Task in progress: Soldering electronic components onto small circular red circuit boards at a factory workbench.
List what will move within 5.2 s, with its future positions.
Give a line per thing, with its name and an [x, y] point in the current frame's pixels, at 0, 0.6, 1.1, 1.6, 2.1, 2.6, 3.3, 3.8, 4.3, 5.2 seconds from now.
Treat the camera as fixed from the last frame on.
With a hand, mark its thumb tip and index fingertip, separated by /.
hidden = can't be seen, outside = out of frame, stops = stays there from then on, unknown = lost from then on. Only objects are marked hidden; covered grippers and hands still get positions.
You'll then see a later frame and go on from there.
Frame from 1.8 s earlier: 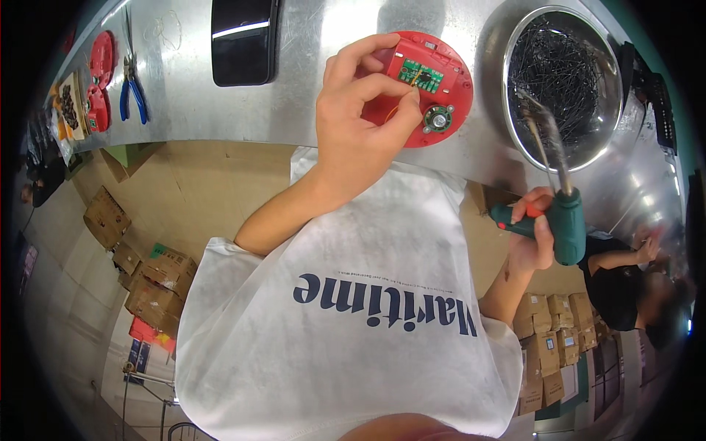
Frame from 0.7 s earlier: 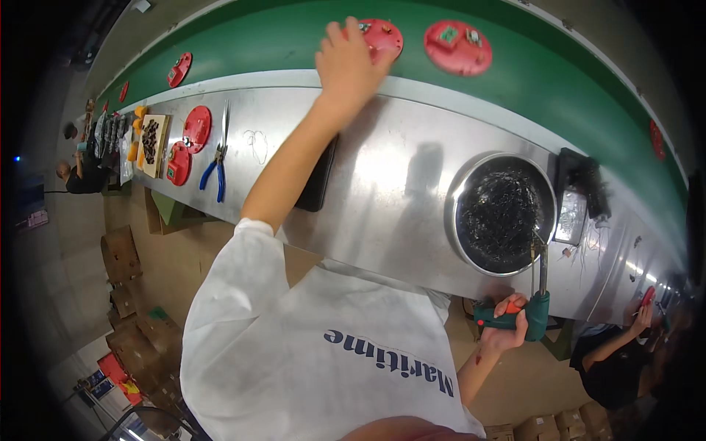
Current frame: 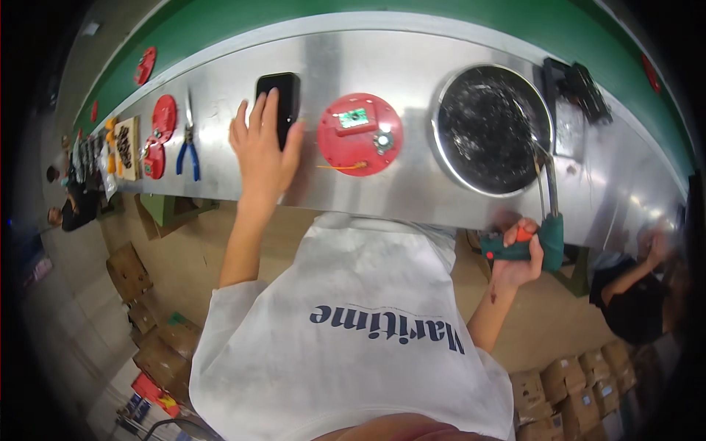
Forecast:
green soldering gun: [550, 235] [547, 235] [550, 236] [531, 232] [481, 188] [463, 173] [451, 160] [453, 160] [443, 153] [470, 167]
red circular circuit board assembly: [360, 135] [360, 135] [360, 135] [360, 135] [360, 135] [360, 135] [360, 135] [360, 135] [360, 135] [334, 152]
short black wire: hidden hidden hidden [444, 194] [420, 204] [397, 203] [397, 183] [391, 184] [391, 184] [375, 166]
left hand: [305, 127]/[285, 93] [459, 135]/[469, 121] [488, 130]/[488, 125] [442, 201]/[437, 188] [409, 210]/[411, 202] [378, 179]/[381, 172] [382, 192]/[385, 183] [373, 199]/[377, 193] [384, 197]/[386, 190] [374, 179]/[372, 170]
right hand: [535, 238]/[527, 226] [532, 240]/[524, 227] [534, 242]/[526, 230] [501, 233]/[505, 211] [424, 206]/[442, 178] [412, 193]/[425, 169] [402, 185]/[414, 156] [403, 183]/[414, 157] [399, 181]/[409, 158] [431, 183]/[435, 164]

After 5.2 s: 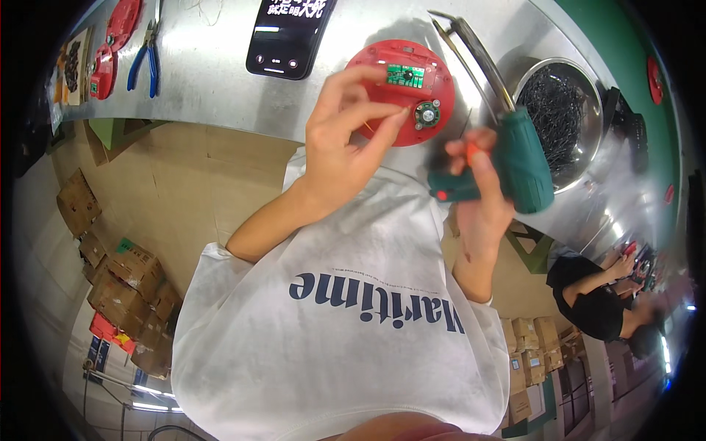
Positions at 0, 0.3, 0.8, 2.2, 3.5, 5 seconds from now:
green soldering gun: [522, 154] [511, 198] [511, 192] [543, 233] [536, 224] [519, 157]
red circular circuit board assembly: [402, 92] [399, 87] [398, 85] [412, 78] hidden [633, 56]
short black wire: [406, 109] [402, 91] [403, 89] hidden hidden hidden
left hand: [399, 124]/[402, 113] [400, 105]/[395, 101] [396, 97]/[398, 93] [379, 97]/[378, 90] [383, 87]/[430, 83] [415, 173]/[428, 160]
right hand: [474, 154]/[480, 131] [473, 199]/[475, 178] [476, 195]/[476, 178] [525, 236]/[521, 216] [522, 221]/[518, 204] [445, 163]/[473, 135]

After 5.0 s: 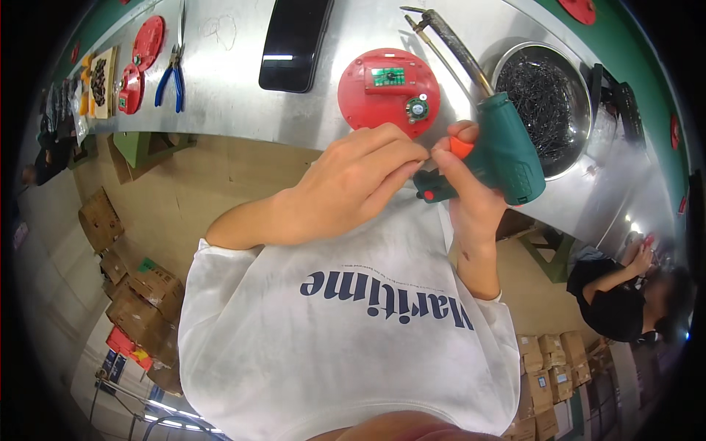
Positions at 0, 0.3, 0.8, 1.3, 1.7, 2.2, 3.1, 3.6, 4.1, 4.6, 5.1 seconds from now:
green soldering gun: [507, 143] [529, 149] [491, 126] [485, 120] [484, 116] [489, 124] [512, 186] [509, 187] [503, 195] [552, 227] [556, 228]
red circular circuit board assembly: [388, 96] [388, 96] [388, 96] [388, 96] [388, 96] [388, 96] [382, 102] [388, 105] [392, 106] [390, 109] [384, 110]
short black wire: [429, 159] [448, 165] [419, 147] [420, 145] [421, 144] [418, 138] [391, 106] [390, 104] [390, 102] hidden hidden
left hand: [410, 168]/[419, 153] [347, 142]/[354, 114] [397, 145]/[403, 137] [410, 157]/[414, 147] [406, 153]/[411, 143] [400, 147]/[403, 138] [388, 115]/[387, 109] [388, 114]/[387, 108] [385, 111]/[385, 107] [383, 113]/[379, 109] [359, 113]/[366, 79]
right hand: [438, 157]/[461, 128] [464, 162]/[492, 134] [433, 145]/[454, 118] [427, 145]/[442, 118] [434, 137]/[443, 116] [443, 139]/[448, 120] [477, 195]/[472, 181] [475, 192]/[474, 180] [465, 200]/[470, 187] [530, 228]/[537, 202] [537, 231]/[531, 213]

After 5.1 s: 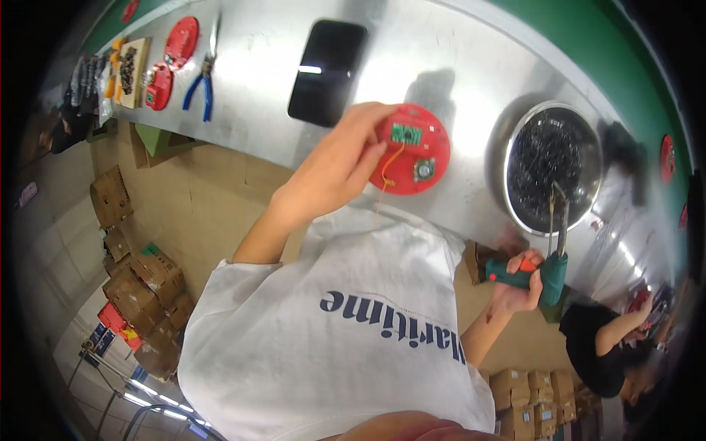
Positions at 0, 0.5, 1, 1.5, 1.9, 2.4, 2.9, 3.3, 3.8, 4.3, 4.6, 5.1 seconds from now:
green soldering gun: [554, 273] [547, 269] [547, 266] [545, 269] [549, 270] [532, 204] [552, 214] [531, 195] [509, 182] [512, 176] stops
red circular circuit board assembly: [407, 149] [673, 210] stops
red circular circuit board assembly: hidden outside [418, 17] [443, 143] stops
short black wire: hidden hidden hidden hidden [534, 156] [455, 218] [479, 211] [458, 206] [441, 190] [448, 189] stops
left hand: [386, 153]/[396, 122] outside [399, 7]/outside [516, 150]/[530, 142] [519, 164]/[527, 156] [431, 232]/[441, 229] [444, 185]/[445, 170] [439, 172]/[445, 166] [427, 194]/[433, 191] [437, 196]/[442, 188] stops
right hand: [536, 275]/[533, 257] [531, 268]/[528, 255] [532, 267]/[529, 250] [530, 269]/[528, 252] [532, 270]/[530, 253] [475, 213]/[495, 188] [491, 213]/[519, 190] [471, 198]/[497, 177] [451, 188]/[469, 167] [452, 190]/[474, 166] [452, 189]/[475, 165] [459, 185]/[474, 164]

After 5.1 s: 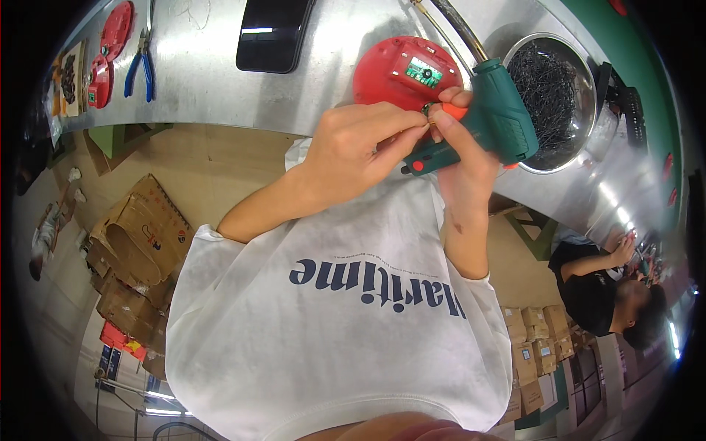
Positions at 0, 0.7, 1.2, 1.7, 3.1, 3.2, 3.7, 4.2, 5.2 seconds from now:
green soldering gun: [503, 108] [512, 186] [511, 188] [508, 194] [540, 211] [539, 212] [535, 210] stops
red circular circuit board assembly: [407, 82] [410, 86] [411, 87] [411, 87] [391, 88] [392, 90] hidden hidden hidden
red circular circuit board assembly: hidden hidden hidden hidden hidden hidden hidden [401, 47] [426, 90]
short black wire: [428, 121] [413, 89] [414, 86] [415, 84] hidden hidden hidden hidden hidden
left hand: [412, 130]/[421, 121] [408, 97]/[410, 91] [410, 96]/[411, 91] [408, 94]/[410, 88] [383, 90]/[410, 54] [385, 81]/[416, 46] unknown
right hand: [440, 120]/[456, 96] [475, 185]/[474, 167] [476, 189]/[473, 175] [471, 191]/[475, 184] [524, 212]/[517, 193] [524, 210]/[517, 193] stops

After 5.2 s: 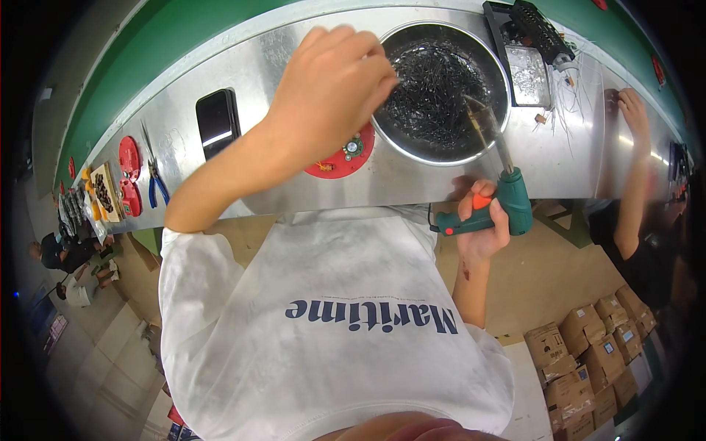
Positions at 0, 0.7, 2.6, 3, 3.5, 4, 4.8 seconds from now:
green soldering gun: [513, 196] [446, 149] [408, 129] [435, 143] [470, 195] [473, 197] [523, 204]
short black wire: hidden [379, 190] [363, 172] [351, 156] [342, 142] [343, 140] hidden
left hand: [383, 87]/[382, 83] [368, 198]/[365, 189] [352, 183]/[352, 173] [342, 168]/[343, 159] [340, 150]/[339, 148] stops
right hand: [497, 203]/[484, 189] [390, 179]/[402, 150] [368, 161]/[374, 142] [399, 164]/[396, 149] [435, 211]/[433, 199] [442, 208]/[440, 205] [500, 215]/[493, 190]

